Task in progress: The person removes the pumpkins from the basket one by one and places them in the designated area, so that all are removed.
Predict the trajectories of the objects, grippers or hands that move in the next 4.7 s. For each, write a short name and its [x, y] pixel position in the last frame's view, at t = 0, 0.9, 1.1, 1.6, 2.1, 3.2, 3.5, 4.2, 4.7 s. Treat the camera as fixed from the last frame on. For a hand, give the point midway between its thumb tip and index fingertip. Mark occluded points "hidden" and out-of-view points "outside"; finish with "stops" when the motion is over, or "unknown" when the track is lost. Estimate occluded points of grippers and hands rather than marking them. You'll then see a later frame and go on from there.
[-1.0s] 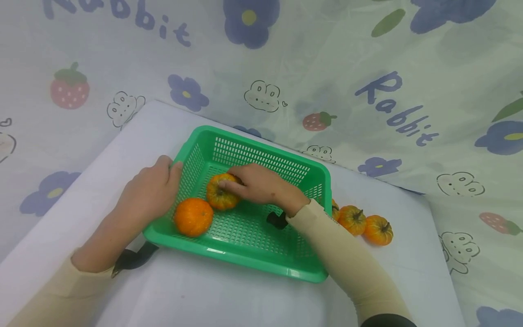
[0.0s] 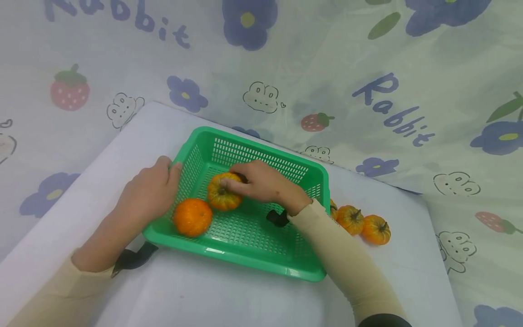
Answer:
small orange pumpkin: [225, 192] [234, 185] [241, 186] [261, 199] [291, 215] [347, 235] [352, 239] [364, 248] [364, 253]
right hand: [221, 185] [232, 180] [238, 181] [258, 195] [289, 208] [352, 227] [358, 231] [372, 241] [369, 248]

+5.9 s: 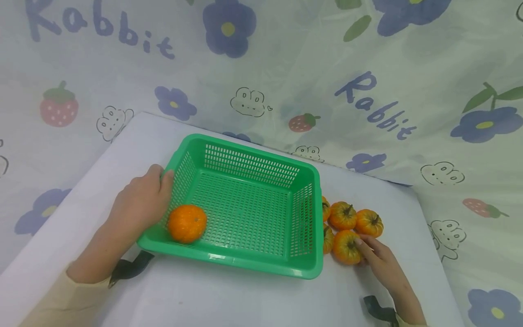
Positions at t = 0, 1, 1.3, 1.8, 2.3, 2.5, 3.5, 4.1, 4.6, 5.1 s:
right hand: [352, 241] [355, 239] [356, 239] [357, 239] [357, 239] [358, 240] [366, 237] [333, 219] [263, 212] [191, 213]

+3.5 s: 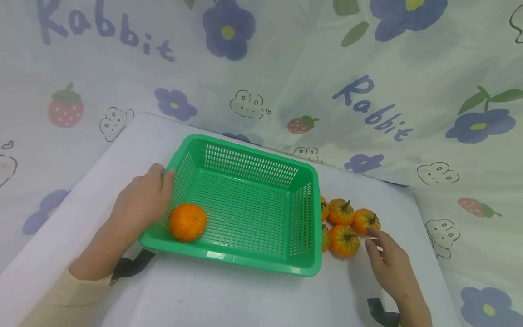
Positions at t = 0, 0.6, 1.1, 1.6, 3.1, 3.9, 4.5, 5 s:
small orange pumpkin: [188, 223] [188, 223] [188, 223] [188, 223] [187, 220] [193, 218] [203, 212] [212, 217]
right hand: [364, 236] [331, 218] [263, 210] [192, 211] [172, 225] [180, 221] [190, 215] [202, 218]

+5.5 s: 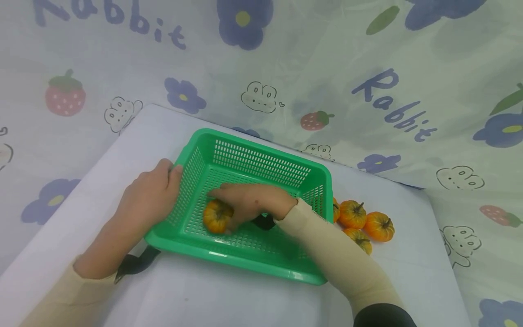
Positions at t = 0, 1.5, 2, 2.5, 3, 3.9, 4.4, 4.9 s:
right hand: [209, 216] [207, 205] [210, 207] [211, 207] [211, 208] [211, 206] [209, 204] [213, 201]

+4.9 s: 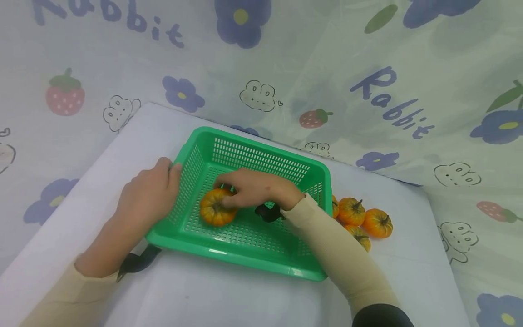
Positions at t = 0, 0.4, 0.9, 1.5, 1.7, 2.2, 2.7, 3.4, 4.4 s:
small orange pumpkin: [218, 207] [220, 205] [218, 200] [229, 191] [235, 196] [248, 203] [268, 211] [309, 219] [372, 231]
right hand: [212, 199] [214, 196] [214, 191] [227, 182] [233, 185] [246, 194] [267, 201] [314, 210] [381, 226]

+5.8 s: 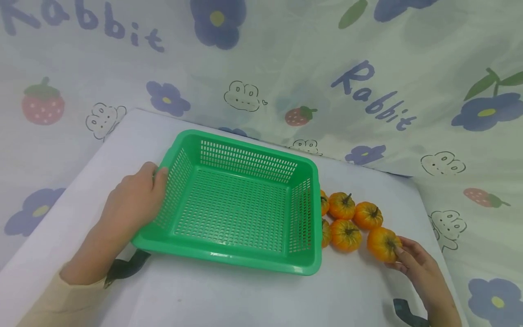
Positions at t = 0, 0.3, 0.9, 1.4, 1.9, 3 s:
small orange pumpkin: [384, 244] [380, 247] [376, 243] [371, 239] stops
right hand: [393, 243] [390, 243] [386, 239] [382, 237] [384, 237] [391, 238]

